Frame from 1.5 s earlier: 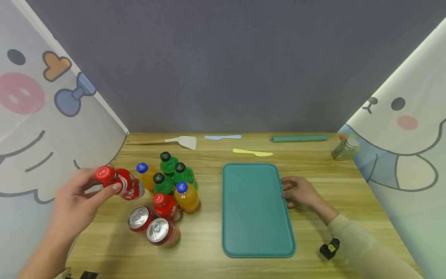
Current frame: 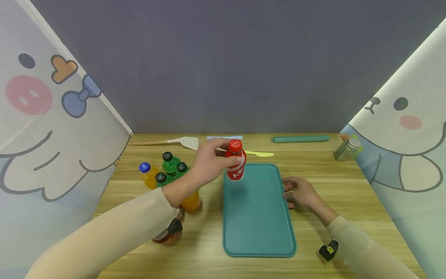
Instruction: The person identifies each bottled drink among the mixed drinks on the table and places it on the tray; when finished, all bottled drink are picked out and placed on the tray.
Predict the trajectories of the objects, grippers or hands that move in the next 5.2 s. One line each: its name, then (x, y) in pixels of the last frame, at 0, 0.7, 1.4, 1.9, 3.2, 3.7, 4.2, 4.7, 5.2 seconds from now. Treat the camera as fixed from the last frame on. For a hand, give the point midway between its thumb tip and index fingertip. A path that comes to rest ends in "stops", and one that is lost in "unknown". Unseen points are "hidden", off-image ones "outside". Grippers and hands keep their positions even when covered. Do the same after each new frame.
red cola bottle: (236, 162) (264, 164) (272, 162) stops
left hand: (238, 153) (269, 157) (278, 156) (279, 155) (273, 177) (243, 179) (206, 182) (166, 187) (155, 194)

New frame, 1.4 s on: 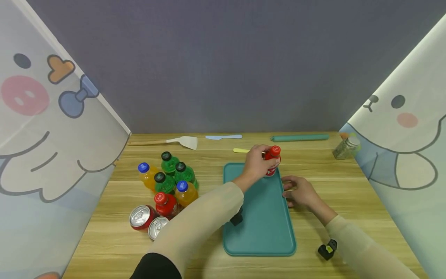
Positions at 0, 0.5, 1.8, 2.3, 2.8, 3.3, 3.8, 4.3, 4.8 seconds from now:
left hand: (278, 155) (278, 154) (273, 176) (243, 178) (205, 182) (165, 187) (154, 194) (158, 200) (161, 203)
right hand: (285, 191) (285, 191) (286, 191) (286, 191) (286, 191) (285, 191) (287, 195) (287, 200) (287, 200)

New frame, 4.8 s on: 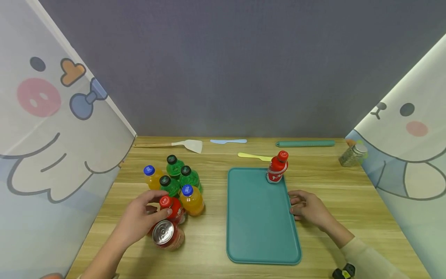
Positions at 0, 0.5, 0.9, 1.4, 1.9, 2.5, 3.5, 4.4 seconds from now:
red cola bottle: (173, 210) (173, 211) (172, 211) (168, 206) (161, 201) (179, 194) (235, 169) (254, 167)
left hand: (165, 206) (165, 207) (165, 206) (162, 200) (150, 192) (168, 183) (236, 155) (259, 154)

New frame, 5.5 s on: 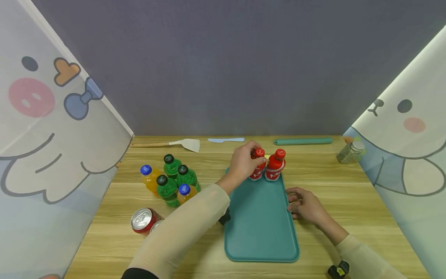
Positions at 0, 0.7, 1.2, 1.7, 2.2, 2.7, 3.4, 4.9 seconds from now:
orange soda bottle with blue cap: (187, 194) (187, 194) (187, 194) (187, 194) (187, 194) (187, 194) (188, 199) (200, 206)
left hand: (265, 154) (261, 156) (254, 168) (226, 172) (193, 179) (182, 190) (183, 194) (199, 200)

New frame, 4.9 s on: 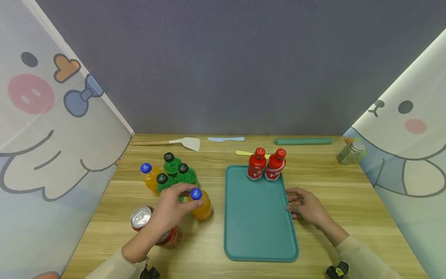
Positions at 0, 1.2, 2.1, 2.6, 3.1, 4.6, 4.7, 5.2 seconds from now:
orange soda bottle with blue cap: (200, 205) (220, 173) (237, 164) stops
left hand: (199, 199) (220, 162) (239, 154) (241, 154) (242, 155) (191, 174) (182, 174) (158, 179)

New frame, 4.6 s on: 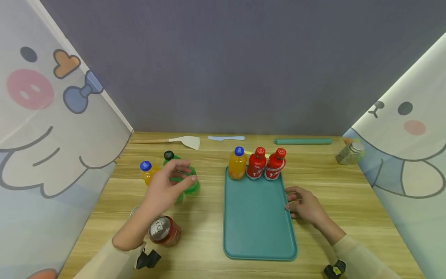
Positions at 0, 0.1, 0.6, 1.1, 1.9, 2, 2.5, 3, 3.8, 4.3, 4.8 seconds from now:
green soda bottle with black cap: (176, 194) (176, 194) (176, 194) (170, 187) (171, 190) (171, 190) (172, 194) (174, 195) (177, 195) (180, 194) (198, 189)
left hand: (191, 173) (182, 173) (158, 177) (157, 179) (161, 187) (161, 187) (162, 191) (164, 191) (161, 191) (164, 189) (185, 181)

